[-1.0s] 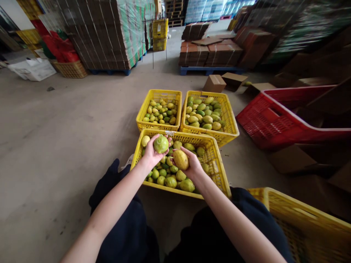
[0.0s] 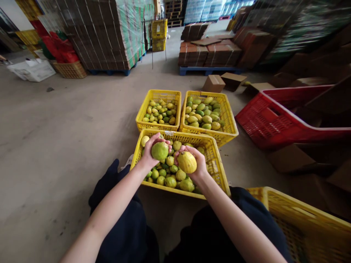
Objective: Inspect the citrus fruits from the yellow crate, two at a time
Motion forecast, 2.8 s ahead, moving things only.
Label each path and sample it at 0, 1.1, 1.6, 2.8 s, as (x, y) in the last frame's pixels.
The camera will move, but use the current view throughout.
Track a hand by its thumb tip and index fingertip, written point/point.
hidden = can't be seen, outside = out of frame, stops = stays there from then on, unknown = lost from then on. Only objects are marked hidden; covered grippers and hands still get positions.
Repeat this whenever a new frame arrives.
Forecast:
green lemon: (160, 151) (160, 147) (163, 155) (176, 148)
large yellow lemon: (187, 162) (185, 157) (187, 164) (198, 154)
left hand: (159, 134)/(161, 140) (158, 137)/(162, 135) (163, 139)/(165, 146) (169, 136)/(175, 132)
right hand: (186, 147)/(184, 150) (187, 145)/(182, 146) (188, 150)/(183, 154) (205, 143)/(200, 138)

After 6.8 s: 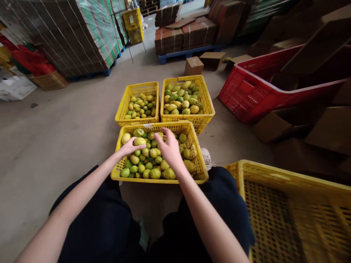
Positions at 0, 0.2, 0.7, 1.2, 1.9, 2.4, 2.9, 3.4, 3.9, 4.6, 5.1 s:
large yellow-green lemon: (140, 142) (157, 149) (187, 141) (194, 149) (201, 150) (200, 147) (190, 147) (174, 140) (165, 149) (156, 161) (141, 149)
small pale yellow lemon: hidden hidden (166, 151) (166, 151) (166, 151) (167, 150) (168, 149) (159, 128) (142, 147) (132, 146) (124, 136)
left hand: (145, 147)/(142, 141) (148, 130)/(150, 128) (158, 156)/(158, 154) (153, 162)/(151, 164) (158, 154)/(162, 154) unknown
right hand: (155, 137)/(156, 133) (161, 134)/(154, 139) (192, 130)/(188, 132) (199, 137)/(195, 139) (206, 138)/(203, 140) (206, 135)/(203, 136) (194, 137)/(193, 138) (178, 131)/(176, 127) (169, 135)/(159, 136) (158, 152)/(153, 154) (144, 143)/(142, 138)

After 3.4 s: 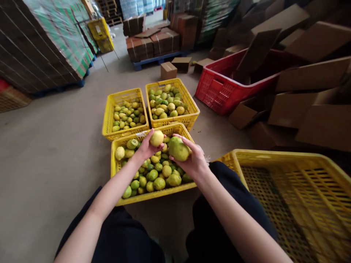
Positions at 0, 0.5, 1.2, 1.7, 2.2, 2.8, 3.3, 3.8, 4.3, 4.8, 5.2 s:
large yellow-green lemon: (179, 149) (173, 161) (163, 176) (152, 171) (137, 147) (147, 145) (146, 143) (143, 145) (148, 143) (150, 143) (169, 141)
small pale yellow lemon: (157, 138) (147, 165) (132, 165) (123, 157) (120, 144) (126, 151) (132, 145) (129, 147) (129, 149) (131, 148) (128, 151)
left hand: (153, 129)/(160, 132) (148, 151)/(150, 154) (124, 161)/(132, 157) (116, 154)/(122, 153) (114, 142)/(116, 138) (114, 146)/(124, 142) (120, 140)/(129, 137) (126, 139)/(125, 138) (119, 142)/(129, 140) (122, 144)/(129, 140) (120, 143)/(124, 142)
right hand: (181, 139)/(176, 135) (174, 146)/(164, 149) (164, 165)/(159, 169) (157, 165)/(150, 159) (139, 139)/(140, 136) (150, 134)/(145, 135) (148, 132)/(144, 133) (141, 133)/(140, 135) (150, 130)/(147, 134) (151, 131)/(150, 134) (173, 132)/(168, 131)

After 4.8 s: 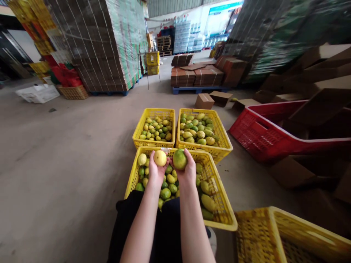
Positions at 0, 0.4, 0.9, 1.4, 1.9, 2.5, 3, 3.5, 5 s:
large yellow-green lemon: (180, 159) (198, 165) (213, 172) (207, 175) (195, 174) (195, 173) (195, 175) (199, 172) (192, 172)
small pale yellow lemon: (160, 158) (157, 159) (151, 165) (147, 165) (146, 167) (149, 166) (143, 165) (143, 166) (147, 166)
left hand: (155, 151)/(162, 151) (154, 150)/(157, 150) (149, 154)/(149, 154) (142, 158)/(146, 156) (142, 159)/(145, 159) (146, 161)/(151, 159) (138, 158)/(139, 157) (140, 157)/(140, 157) (144, 158)/(152, 158)
right hand: (185, 150)/(182, 152) (204, 158)/(200, 156) (215, 164)/(216, 163) (212, 168)/(210, 167) (199, 165)/(195, 165) (197, 163)/(195, 165) (195, 162)/(197, 164) (202, 166)/(194, 163) (193, 161)/(185, 162)

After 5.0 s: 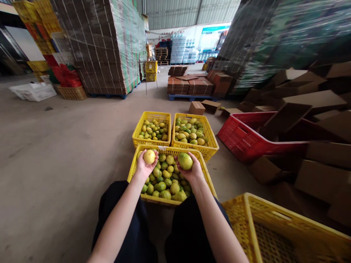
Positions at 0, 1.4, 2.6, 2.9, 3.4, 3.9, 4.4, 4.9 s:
large yellow-green lemon: (185, 161) (185, 161) (184, 161) (183, 161) (181, 162) (181, 162) (180, 163) (178, 157)
small pale yellow lemon: (149, 156) (151, 158) (151, 157) (151, 158) (152, 158) (153, 158) (151, 158) (160, 157)
left hand: (146, 150)/(153, 150) (148, 150)/(153, 151) (151, 150)/(152, 151) (151, 151)/(153, 152) (151, 152)/(154, 152) (151, 152)/(153, 152) (151, 152)/(155, 152) (165, 156)/(162, 154)
right hand: (187, 153)/(181, 154) (187, 154)/(182, 155) (187, 153)/(183, 154) (185, 156)/(179, 155) (181, 153)/(179, 155) (181, 154)/(176, 155) (182, 154)/(177, 155) (173, 159)/(176, 152)

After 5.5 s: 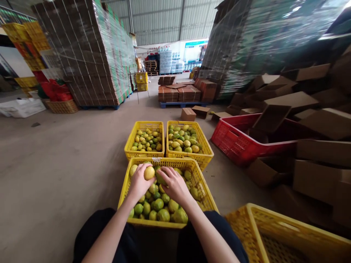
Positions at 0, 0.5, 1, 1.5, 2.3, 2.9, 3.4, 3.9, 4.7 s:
large yellow-green lemon: (161, 176) (169, 170) (172, 167) (170, 170) (171, 165) (170, 174) (175, 172) (172, 169) (171, 168)
small pale yellow lemon: (149, 173) (152, 169) (157, 167) (160, 171) (157, 165) (157, 169) (152, 168) stops
left hand: (155, 178)/(153, 167) (154, 168)/(152, 162) (158, 161)/(158, 160) (161, 163)/(162, 165) (164, 172)/(160, 158) (154, 160)/(159, 163) (149, 157)/(157, 162) (147, 159)/(153, 159) (150, 158)/(151, 159)
right hand: (165, 183)/(156, 171) (164, 173)/(170, 161) (168, 166)/(170, 161) (171, 161)/(168, 163) (167, 170)/(173, 158) (170, 162)/(164, 167) (177, 160)/(172, 164) (176, 165)/(171, 164) (175, 162)/(173, 162)

